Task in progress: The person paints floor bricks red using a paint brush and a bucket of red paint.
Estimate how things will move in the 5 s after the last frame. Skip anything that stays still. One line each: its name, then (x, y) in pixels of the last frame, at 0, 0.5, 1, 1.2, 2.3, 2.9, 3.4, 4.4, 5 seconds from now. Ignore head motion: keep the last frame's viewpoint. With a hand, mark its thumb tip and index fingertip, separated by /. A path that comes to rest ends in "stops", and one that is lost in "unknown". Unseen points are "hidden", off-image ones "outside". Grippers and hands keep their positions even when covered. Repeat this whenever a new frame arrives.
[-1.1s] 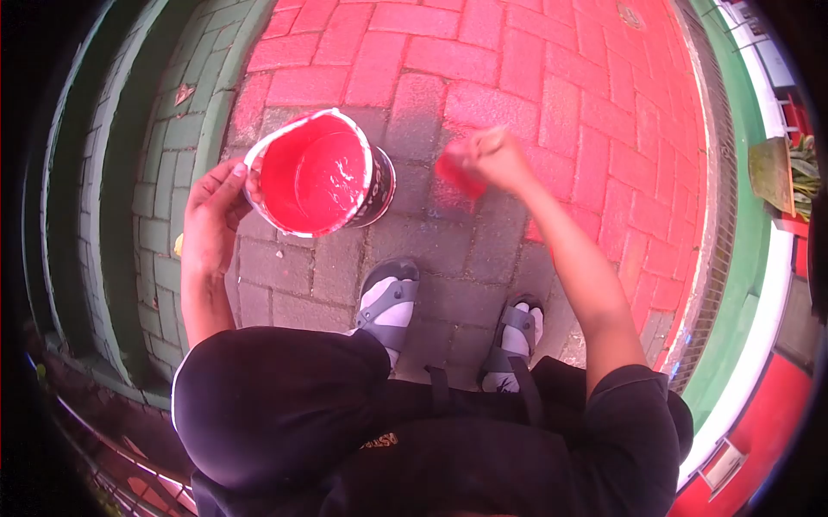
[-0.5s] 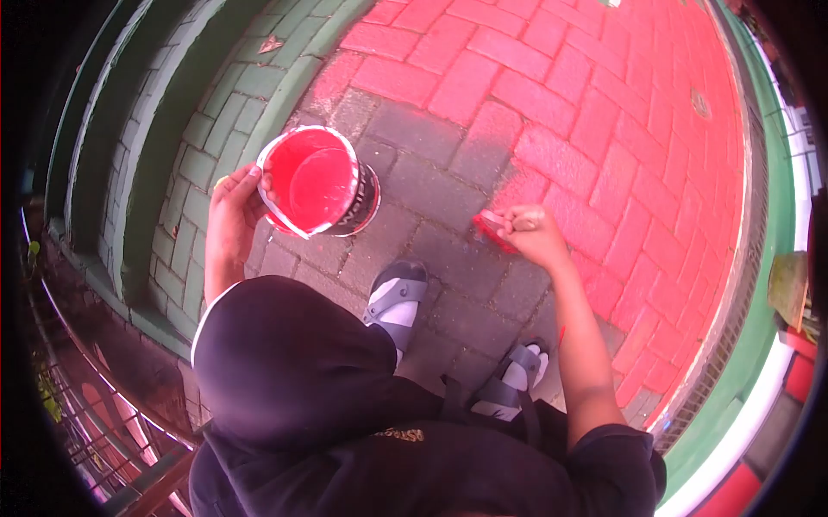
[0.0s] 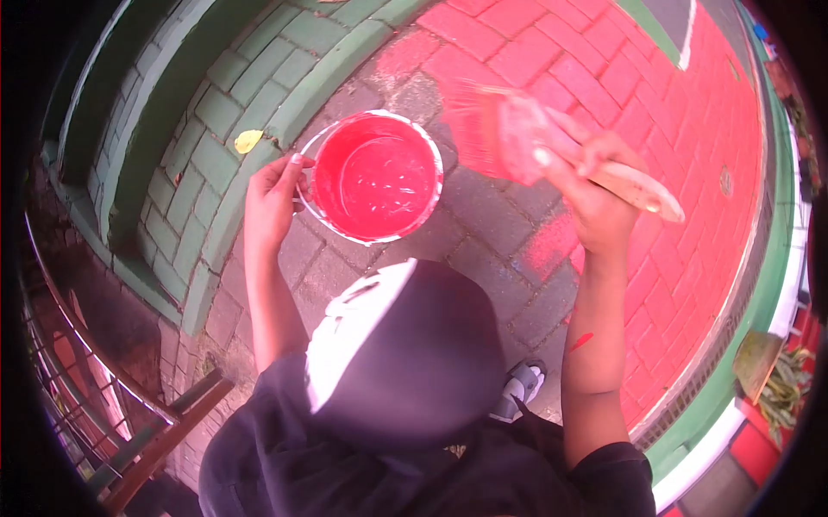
red paint bucket: (375, 177) (360, 175) (354, 176) (353, 177) (403, 188) (405, 189) (424, 192) (461, 196) (466, 190)
paint brush with wooden handle: (543, 145) (376, 147) (371, 149) (375, 154) (564, 264) (594, 224) (596, 217) (578, 231) (587, 222)
left hand: (299, 155)/(313, 166) (298, 141)/(311, 155) (291, 141)/(300, 148) (290, 137)/(299, 141) (302, 150)/(307, 146) (300, 159)/(307, 147) (354, 174)/(356, 148) (408, 157)/(402, 132) (407, 192)/(404, 161)
right hand: (540, 158)/(570, 171) (378, 160)/(385, 162) (378, 157)/(377, 161) (383, 162)/(392, 168) (556, 273)/(555, 272) (591, 231)/(592, 232) (593, 218)/(594, 226) (581, 234)/(583, 237) (581, 225)/(582, 237)

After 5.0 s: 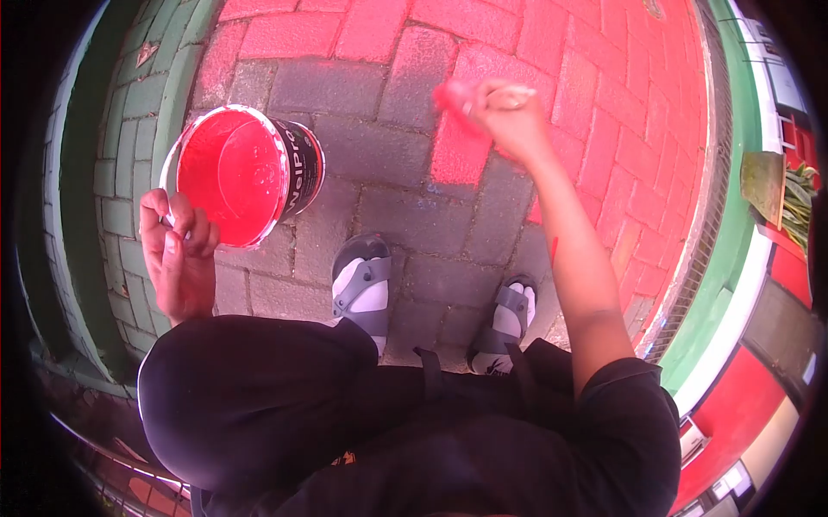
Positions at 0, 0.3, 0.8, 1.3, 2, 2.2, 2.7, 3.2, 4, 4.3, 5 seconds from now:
paint brush with wooden handle: (474, 102) (469, 147) (484, 118) (458, 184) (502, 124) (494, 131) (483, 175) (454, 210) (477, 169) (508, 128) (491, 111)
left hand: (171, 237)/(165, 203) (169, 239)/(163, 206) (169, 232)/(164, 202) (154, 224)/(158, 196) (156, 235)/(158, 211) (153, 238)/(157, 212) (153, 235)/(157, 209) (150, 238)/(156, 215) stops
right hand: (466, 109)/(476, 123) (473, 115)/(476, 124) (479, 116)/(487, 124) (464, 175)/(475, 183) (496, 118)/(506, 138) (504, 137)/(501, 148) (498, 173)/(501, 186) (465, 204)/(473, 215) (488, 180)/(493, 190) (504, 123)/(509, 137) (498, 108)/(500, 120)

